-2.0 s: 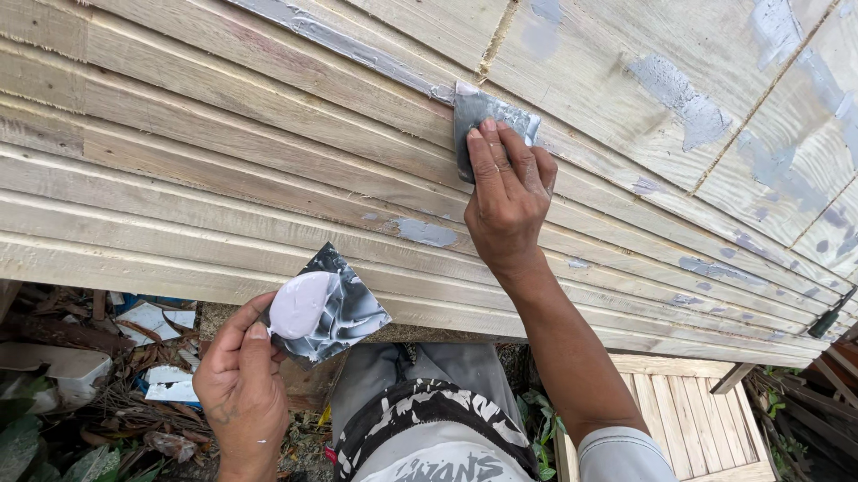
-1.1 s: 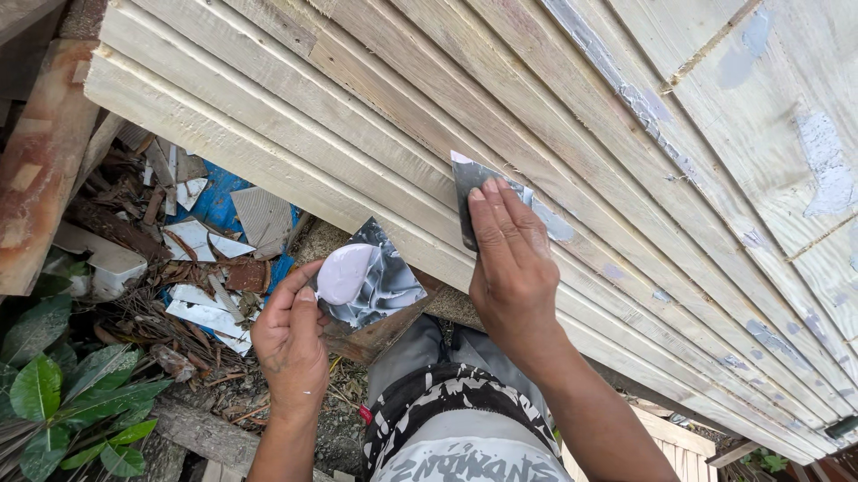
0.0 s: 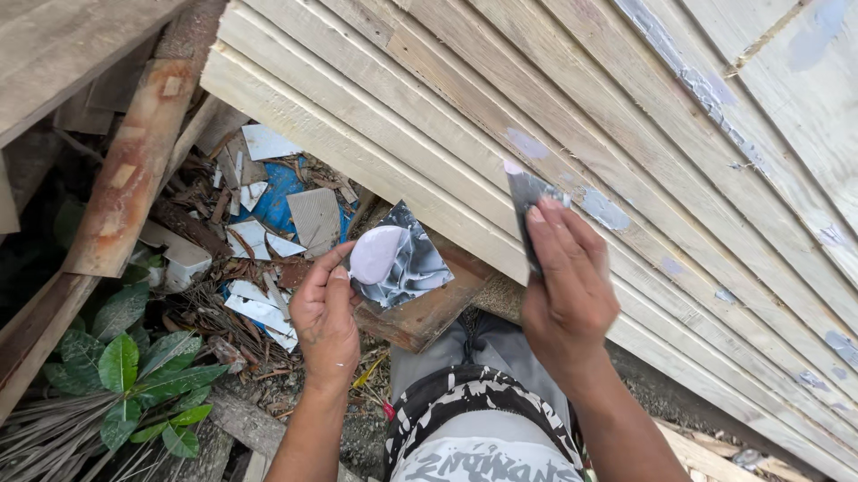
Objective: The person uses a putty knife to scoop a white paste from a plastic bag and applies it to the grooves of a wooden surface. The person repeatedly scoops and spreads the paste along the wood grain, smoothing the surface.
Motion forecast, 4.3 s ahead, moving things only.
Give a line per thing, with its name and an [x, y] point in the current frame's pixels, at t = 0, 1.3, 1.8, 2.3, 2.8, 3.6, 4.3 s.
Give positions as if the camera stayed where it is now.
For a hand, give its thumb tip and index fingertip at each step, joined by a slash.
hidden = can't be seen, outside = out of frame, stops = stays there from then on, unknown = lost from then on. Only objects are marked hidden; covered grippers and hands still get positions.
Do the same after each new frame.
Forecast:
dark metal scraper blade: [534, 212] [444, 414] [438, 177] [429, 153] [409, 124] [371, 93] [323, 151]
metal plate with putty blob: [397, 257] [409, 328] [245, 237] [245, 221] [236, 212] [227, 206] [226, 186]
left hand: [341, 266]/[354, 244] [362, 331]/[380, 309] [182, 232]/[203, 215] [184, 212]/[205, 196] [173, 208]/[193, 192] [164, 203]/[184, 186] [154, 182]/[178, 165]
right hand: [543, 249]/[532, 211] [467, 430]/[450, 416] [454, 215]/[448, 186] [424, 188]/[413, 138] [403, 165]/[389, 111] [369, 138]/[349, 85] [332, 185]/[320, 149]

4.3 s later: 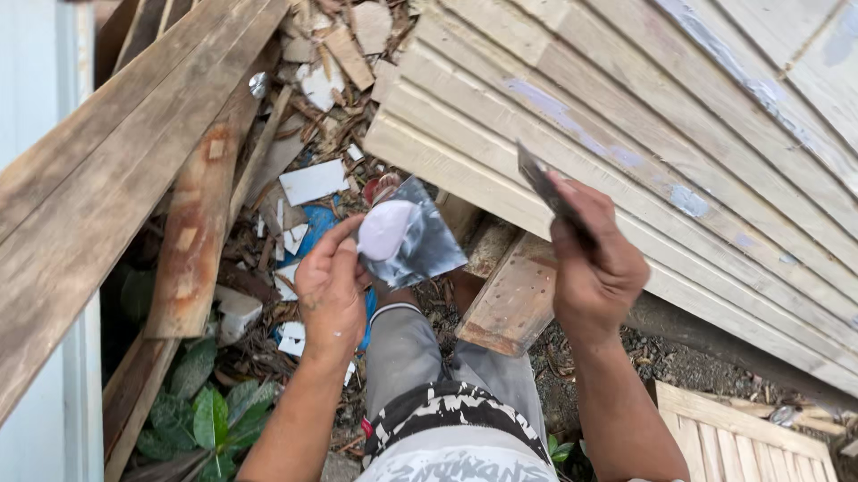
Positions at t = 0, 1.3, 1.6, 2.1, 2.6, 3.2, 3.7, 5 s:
dark metal scraper blade: [551, 195] [550, 299] [629, 282] [673, 295] [679, 292] [636, 308] [609, 318] [564, 285]
metal plate with putty blob: [409, 234] [468, 275] [454, 272] [483, 297] [571, 327] [582, 343] [528, 316] [469, 272]
left hand: [349, 241]/[362, 221] [395, 273]/[413, 248] [377, 268]/[396, 243] [420, 281]/[438, 259] [508, 312]/[529, 282] [518, 309]/[541, 289] [467, 299]/[491, 276] [418, 242]/[440, 224]
right hand: [555, 224]/[559, 196] [552, 320]/[555, 311] [630, 307]/[654, 276] [673, 267]/[643, 259] [653, 276]/[622, 262] [631, 291]/[575, 273] [646, 304]/[629, 296] [573, 288]/[563, 264]

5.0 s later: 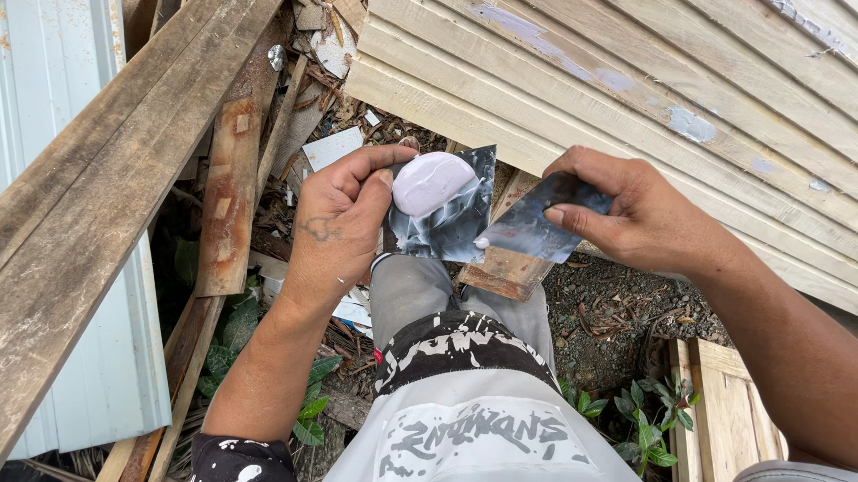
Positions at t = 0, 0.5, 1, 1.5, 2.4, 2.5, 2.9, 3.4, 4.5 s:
dark metal scraper blade: [544, 218] [607, 109] [523, 47] [508, 58] [490, 54] [476, 43] [453, 29] [451, 26] outside
metal plate with putty blob: [444, 204] [395, 211] [396, 213] [393, 215] stops
left hand: [390, 172]/[414, 156] [349, 188]/[367, 177] [354, 193]/[372, 184] [354, 193]/[371, 185] [348, 195]/[366, 187] [348, 197]/[366, 188] [345, 199]/[361, 189] stops
right hand: [553, 220]/[544, 198] [608, 119]/[616, 97] [542, 71]/[537, 53] [519, 96]/[504, 49] [512, 91]/[490, 46] [499, 82]/[475, 34] [451, 63]/[434, 19] [446, 63]/[430, 21] [530, 18]/outside

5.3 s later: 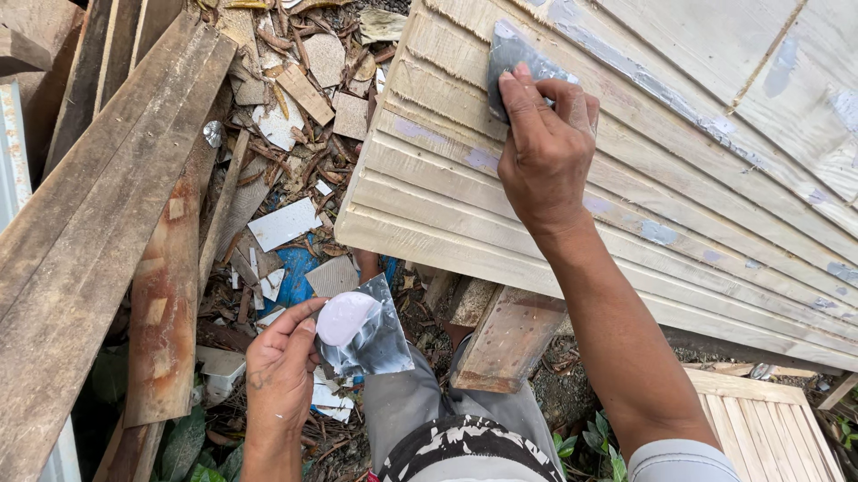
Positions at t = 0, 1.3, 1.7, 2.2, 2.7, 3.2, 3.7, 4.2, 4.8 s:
dark metal scraper blade: [526, 79] [499, 164] [595, 242] [645, 338] [683, 365] [713, 366] [745, 369] [801, 343] [794, 378]
metal plate with putty blob: [363, 327] [365, 327] [364, 318] [475, 312] [570, 342] [611, 322] [774, 340] [849, 370] [851, 397]
left hand: [312, 317]/[324, 298] [312, 317]/[323, 298] [310, 316]/[322, 293] [427, 320]/[436, 286] [537, 346]/[555, 315] [589, 299]/[614, 272] [696, 341]/[812, 346] [762, 419]/[829, 420] [773, 422]/outside
right hand: [518, 101]/[503, 69] [502, 187]/[484, 154] [607, 257]/[607, 229] [646, 350]/[653, 337] [671, 373]/[684, 367] [708, 373]/[726, 366] [741, 386]/[761, 374] [826, 341]/[836, 295] [821, 377]/[822, 327]

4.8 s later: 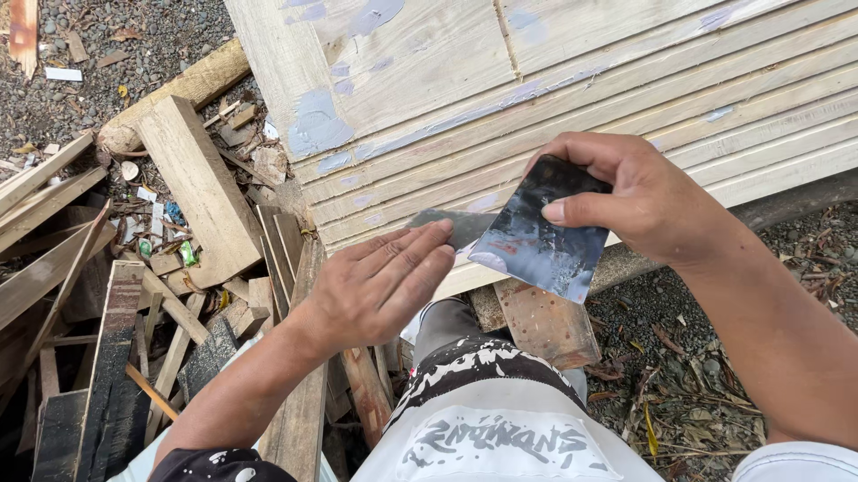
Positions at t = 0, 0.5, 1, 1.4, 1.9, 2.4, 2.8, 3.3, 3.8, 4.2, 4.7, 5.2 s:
dark metal scraper blade: [547, 228] [626, 244] [587, 234] [526, 252] [567, 268] [579, 279] [599, 285] [690, 258] [587, 213] [558, 200] [511, 201] [500, 264]
metal plate with putty blob: [453, 230] [493, 239] [503, 244] [501, 237] [498, 225] [512, 246] [516, 263] [510, 249] [502, 253] [496, 258] [494, 272] [489, 273]
left hand: [440, 266]/[446, 247] [443, 228]/[458, 213] [460, 234]/[478, 221] [452, 230]/[471, 213] [444, 204]/[467, 192] [459, 214]/[478, 208] [465, 220]/[485, 215] [471, 211]/[495, 209] [475, 215]/[500, 215] [472, 210]/[499, 219] [473, 217]/[496, 229] [472, 219]/[497, 227]
right hand: [555, 216]/[533, 189] [637, 244]/[656, 225] [599, 238]/[617, 216] [558, 277]/[556, 264] [549, 307]/[535, 297] [572, 315]/[551, 315] [585, 317]/[571, 314] [701, 267]/[708, 240] [614, 218]/[603, 174] [583, 202]/[564, 163] [540, 192]/[496, 170] [568, 251]/[501, 247]

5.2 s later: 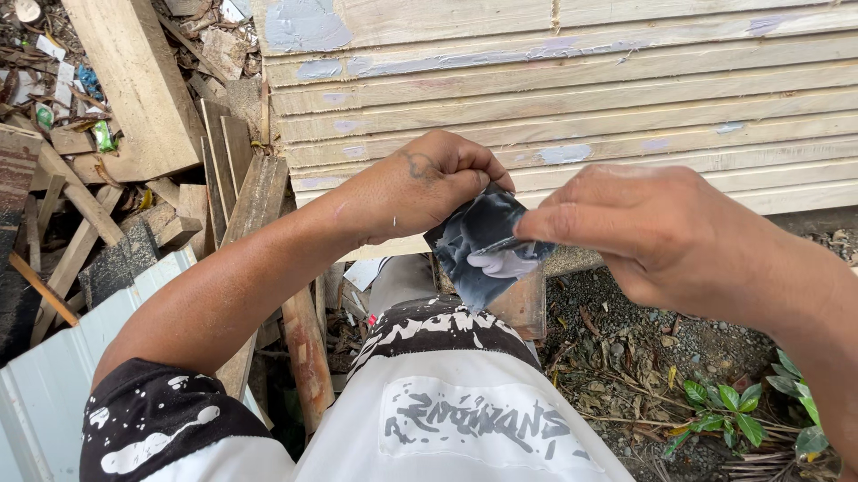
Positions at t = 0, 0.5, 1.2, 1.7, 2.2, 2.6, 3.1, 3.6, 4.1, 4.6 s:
dark metal scraper blade: [512, 245] [608, 267] [576, 292] [598, 291] [640, 254] [599, 261] [600, 282] [622, 286] [595, 289] [599, 233]
metal plate with putty blob: [488, 249] [518, 203] [530, 228] [524, 231] [459, 194] [425, 215] [449, 209] [448, 217] [430, 230] [403, 217]
left hand: [480, 184]/[506, 197] [472, 141]/[499, 142] [486, 184]/[508, 178] [484, 184]/[506, 180] [421, 148]/[447, 140] [379, 196]/[398, 183] [401, 188]/[417, 180] [405, 192]/[422, 186] [387, 209]/[399, 203] [358, 203]/[370, 195]
right hand: [593, 242]/[520, 226] [594, 319]/[584, 315] [566, 327]/[552, 321] [591, 321]/[575, 319] [669, 279]/[680, 253] [622, 261]/[623, 237] [620, 285]/[621, 268] [645, 283]/[650, 268] [613, 283]/[612, 265] [625, 233]/[626, 206]

